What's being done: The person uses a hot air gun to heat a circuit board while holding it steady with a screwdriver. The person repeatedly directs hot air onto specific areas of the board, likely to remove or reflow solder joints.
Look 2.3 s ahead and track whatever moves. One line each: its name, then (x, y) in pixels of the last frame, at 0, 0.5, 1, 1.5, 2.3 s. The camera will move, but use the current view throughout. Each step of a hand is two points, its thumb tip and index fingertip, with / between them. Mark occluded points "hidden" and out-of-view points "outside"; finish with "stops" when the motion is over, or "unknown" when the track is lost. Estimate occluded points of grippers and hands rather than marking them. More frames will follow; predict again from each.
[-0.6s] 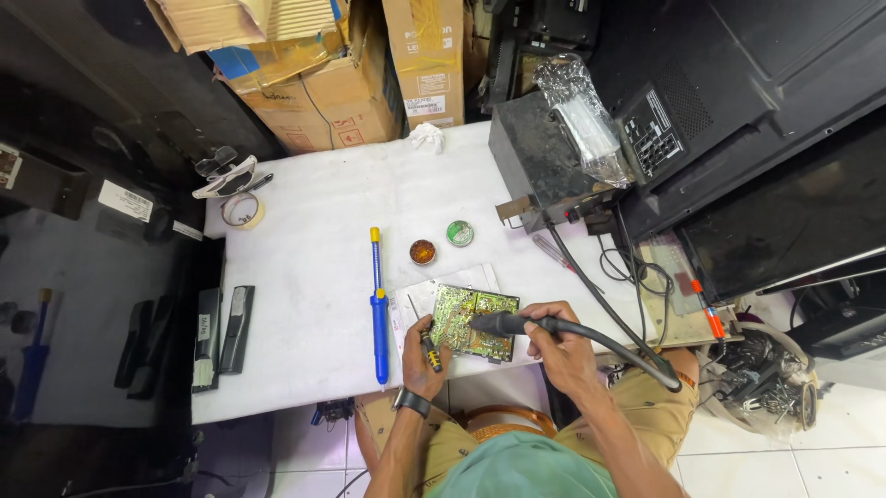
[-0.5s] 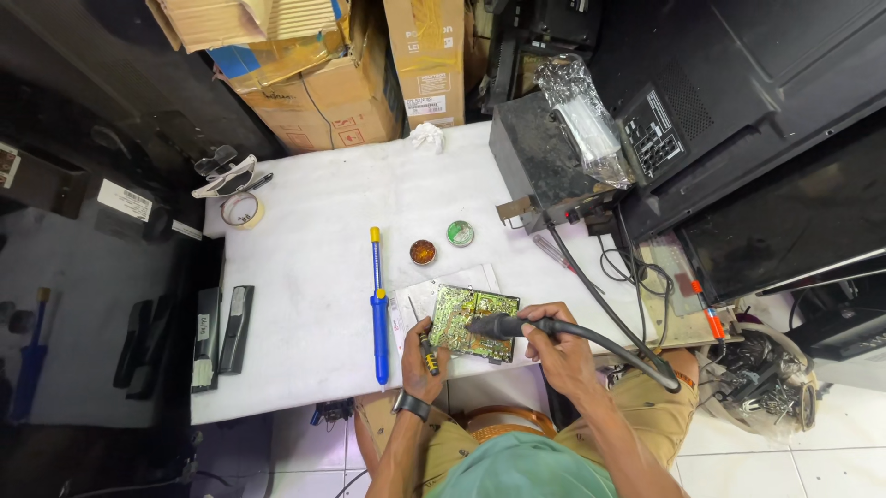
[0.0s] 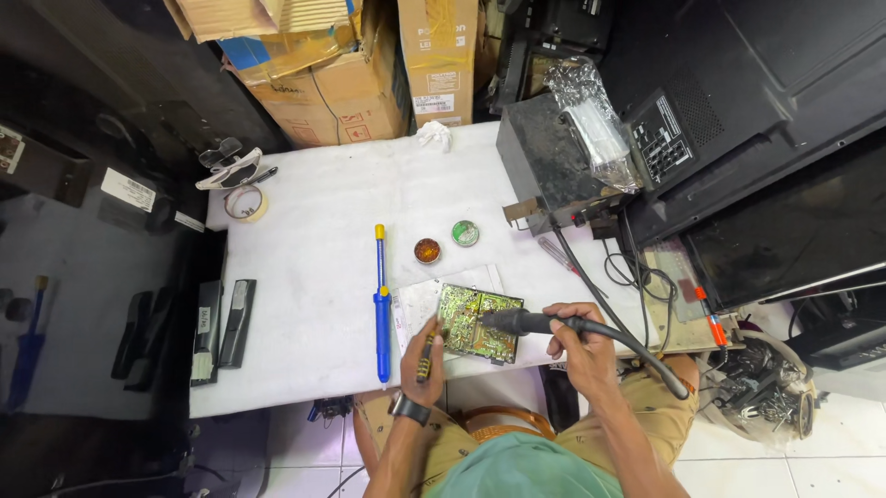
yellow and black screwdriver: (426, 353) (453, 383) (457, 397) (446, 387) (437, 384)
left hand: (437, 339)/(433, 318) (465, 372)/(464, 346) (463, 383)/(473, 358) (462, 371)/(465, 350) (454, 375)/(451, 360)

